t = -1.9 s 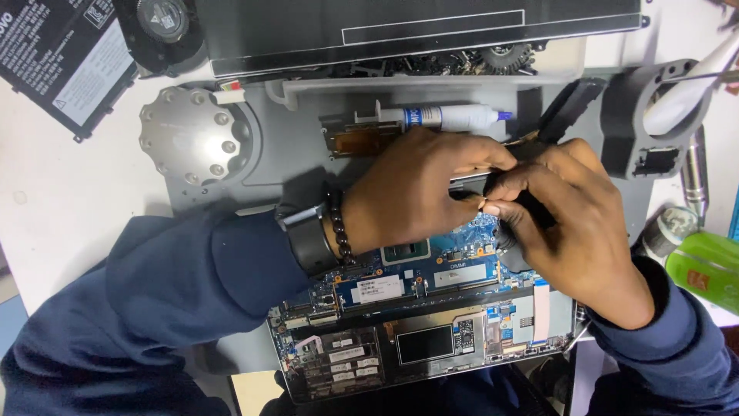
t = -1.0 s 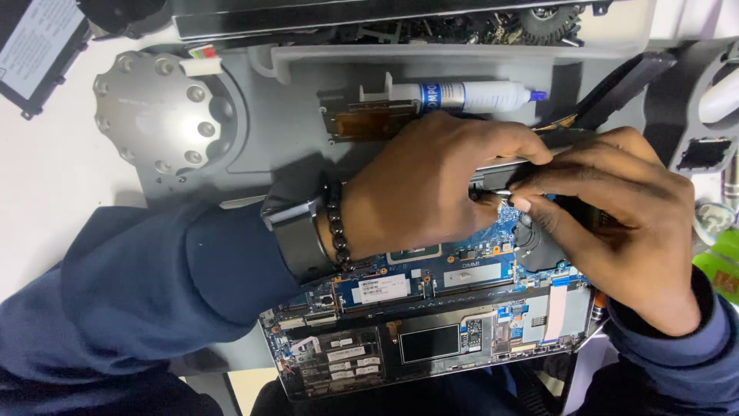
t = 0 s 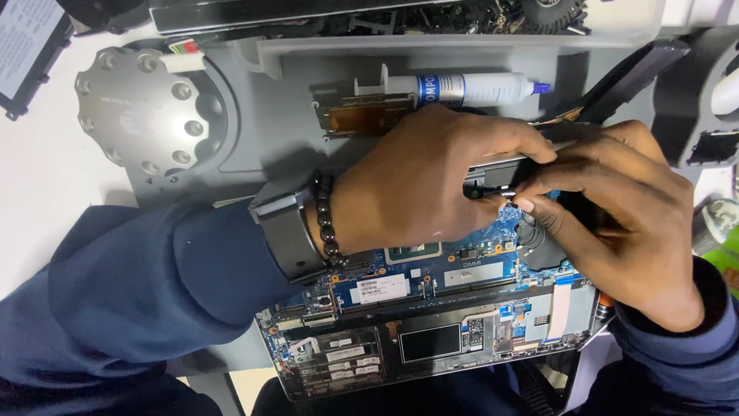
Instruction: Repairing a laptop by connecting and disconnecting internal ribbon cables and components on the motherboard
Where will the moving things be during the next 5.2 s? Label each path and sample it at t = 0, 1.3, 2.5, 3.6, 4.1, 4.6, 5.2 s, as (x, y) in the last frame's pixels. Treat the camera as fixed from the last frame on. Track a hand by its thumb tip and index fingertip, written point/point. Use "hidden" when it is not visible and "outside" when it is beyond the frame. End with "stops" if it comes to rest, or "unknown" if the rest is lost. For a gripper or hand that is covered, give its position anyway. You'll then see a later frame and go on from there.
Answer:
left hand: (500, 205)/(548, 149) (501, 196)/(547, 148) (496, 203)/(547, 153) (484, 196)/(523, 187) (495, 199)/(532, 187) (488, 194)/(531, 183) (507, 209)/(530, 178)

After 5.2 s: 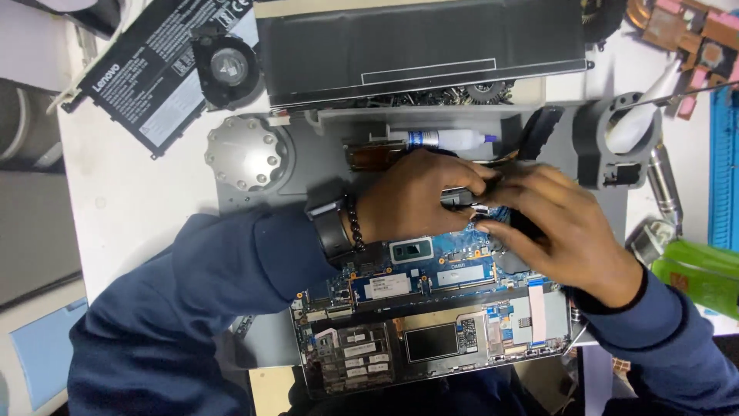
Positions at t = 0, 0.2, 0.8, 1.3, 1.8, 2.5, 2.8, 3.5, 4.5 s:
black display cable with silver connector: (479, 208) (478, 205) (472, 202) (470, 203) (475, 201) (479, 200) (482, 201) (490, 208) (511, 206)
left hand: (473, 220)/(486, 198) (471, 216)/(491, 190) (470, 206)/(491, 182) (453, 191)/(486, 180) (461, 190)/(486, 183) (472, 207)/(499, 185) (471, 208)/(499, 186) (478, 217)/(493, 195) (507, 215)/(505, 213)
right hand: (481, 233)/(487, 207) (499, 213)/(488, 202) (498, 200)/(481, 200) (492, 205)/(479, 202) (484, 217)/(478, 207) (499, 226)/(492, 209) (497, 222)/(494, 212) (507, 220)/(499, 205) (514, 217)/(513, 200)

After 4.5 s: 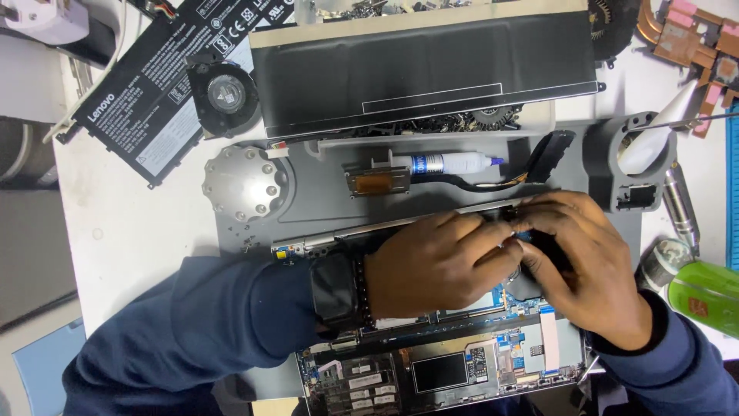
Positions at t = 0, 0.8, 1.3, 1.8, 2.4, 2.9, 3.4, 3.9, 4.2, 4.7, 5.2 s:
black display cable with silver connector: (515, 236) (511, 239) (515, 236) (511, 236) hidden hidden hidden hidden (478, 232) stops
left hand: (511, 248)/(508, 245) (504, 243)/(505, 232) (502, 258)/(529, 220) (500, 244)/(523, 192) (495, 218)/(513, 202) (489, 215)/(506, 203) (488, 217)/(506, 205) (486, 215)/(498, 202) (474, 225)/(490, 207) (487, 238)/(501, 214) (479, 234)/(496, 197)
right hand: (519, 246)/(517, 227) (520, 239)/(516, 234) (530, 231)/(527, 228) (523, 235)/(520, 235) (503, 241)/(494, 231) (498, 234)/(489, 227) (499, 234)/(491, 226) (500, 231)/(492, 227) (503, 227)/(483, 229) (490, 232)/(486, 230) (492, 230)/(488, 233)

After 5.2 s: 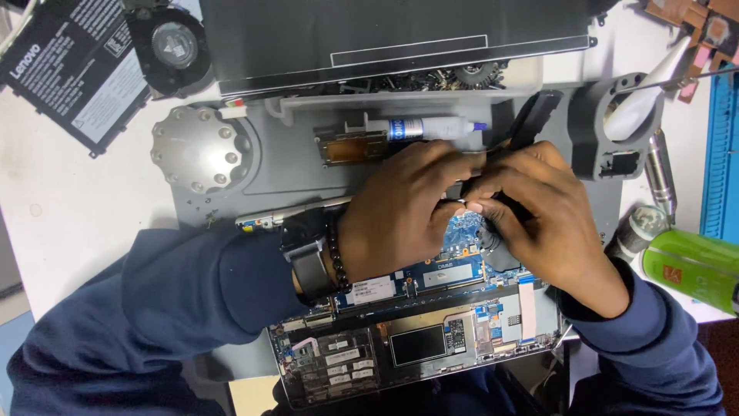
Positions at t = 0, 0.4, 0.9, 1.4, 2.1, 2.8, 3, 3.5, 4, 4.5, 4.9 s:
left hand: (462, 204)/(480, 164) (444, 211)/(498, 145) (463, 210)/(494, 160) (474, 207)/(493, 164) (471, 204)/(493, 168) (464, 210)/(492, 166) (469, 207)/(492, 166) (463, 208)/(498, 174) (462, 203)/(493, 163) (460, 202)/(488, 160) (470, 189)/(490, 163)
right hand: (475, 198)/(471, 203) (477, 195)/(473, 205) (479, 202)/(474, 200) (482, 212)/(476, 201) (481, 204)/(473, 203) (475, 203)/(473, 201) (475, 201)/(475, 203) (475, 199)/(475, 204) (502, 210)/(472, 206) (471, 205)/(475, 203) (475, 205)/(476, 199)

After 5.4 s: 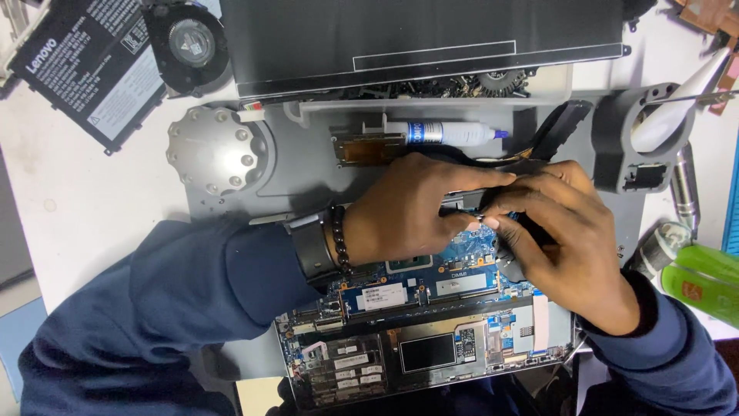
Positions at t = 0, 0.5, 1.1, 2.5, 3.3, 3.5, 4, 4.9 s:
left hand: (488, 218)/(511, 173) (481, 222)/(516, 173) (480, 219)/(514, 173) (486, 208)/(511, 169) (488, 220)/(509, 170) (493, 222)/(505, 169) (496, 221)/(505, 171) (479, 206)/(493, 212)
right hand: (490, 215)/(489, 212) (495, 214)/(493, 212) (494, 219)/(493, 207) (488, 221)/(489, 210) (490, 219)/(492, 211) (489, 215)/(491, 210) (483, 219)/(509, 215) (515, 232)/(498, 219)

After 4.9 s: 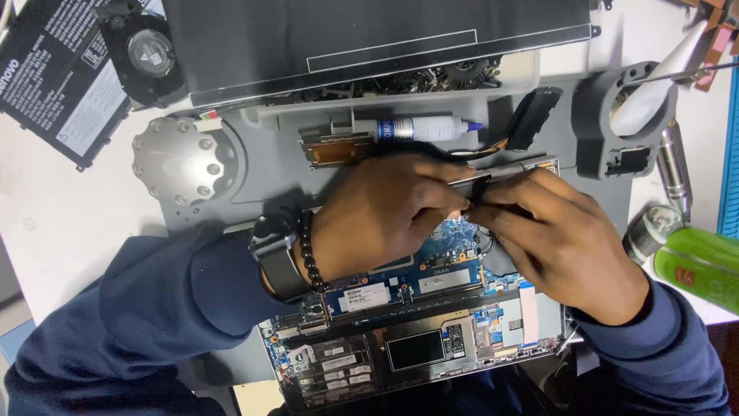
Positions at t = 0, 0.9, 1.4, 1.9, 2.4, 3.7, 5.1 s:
left hand: (451, 203)/(468, 207) (455, 225)/(432, 231) (456, 228)/(442, 229) (444, 223)/(424, 228) (451, 220)/(439, 220) (440, 215)/(427, 218) (461, 221)/(457, 230)
right hand: (486, 228)/(471, 215) (485, 221)/(480, 212) (487, 219)/(480, 210) (482, 219)/(477, 215) (483, 223)/(473, 211) (478, 240)/(462, 219) (494, 230)/(495, 238)

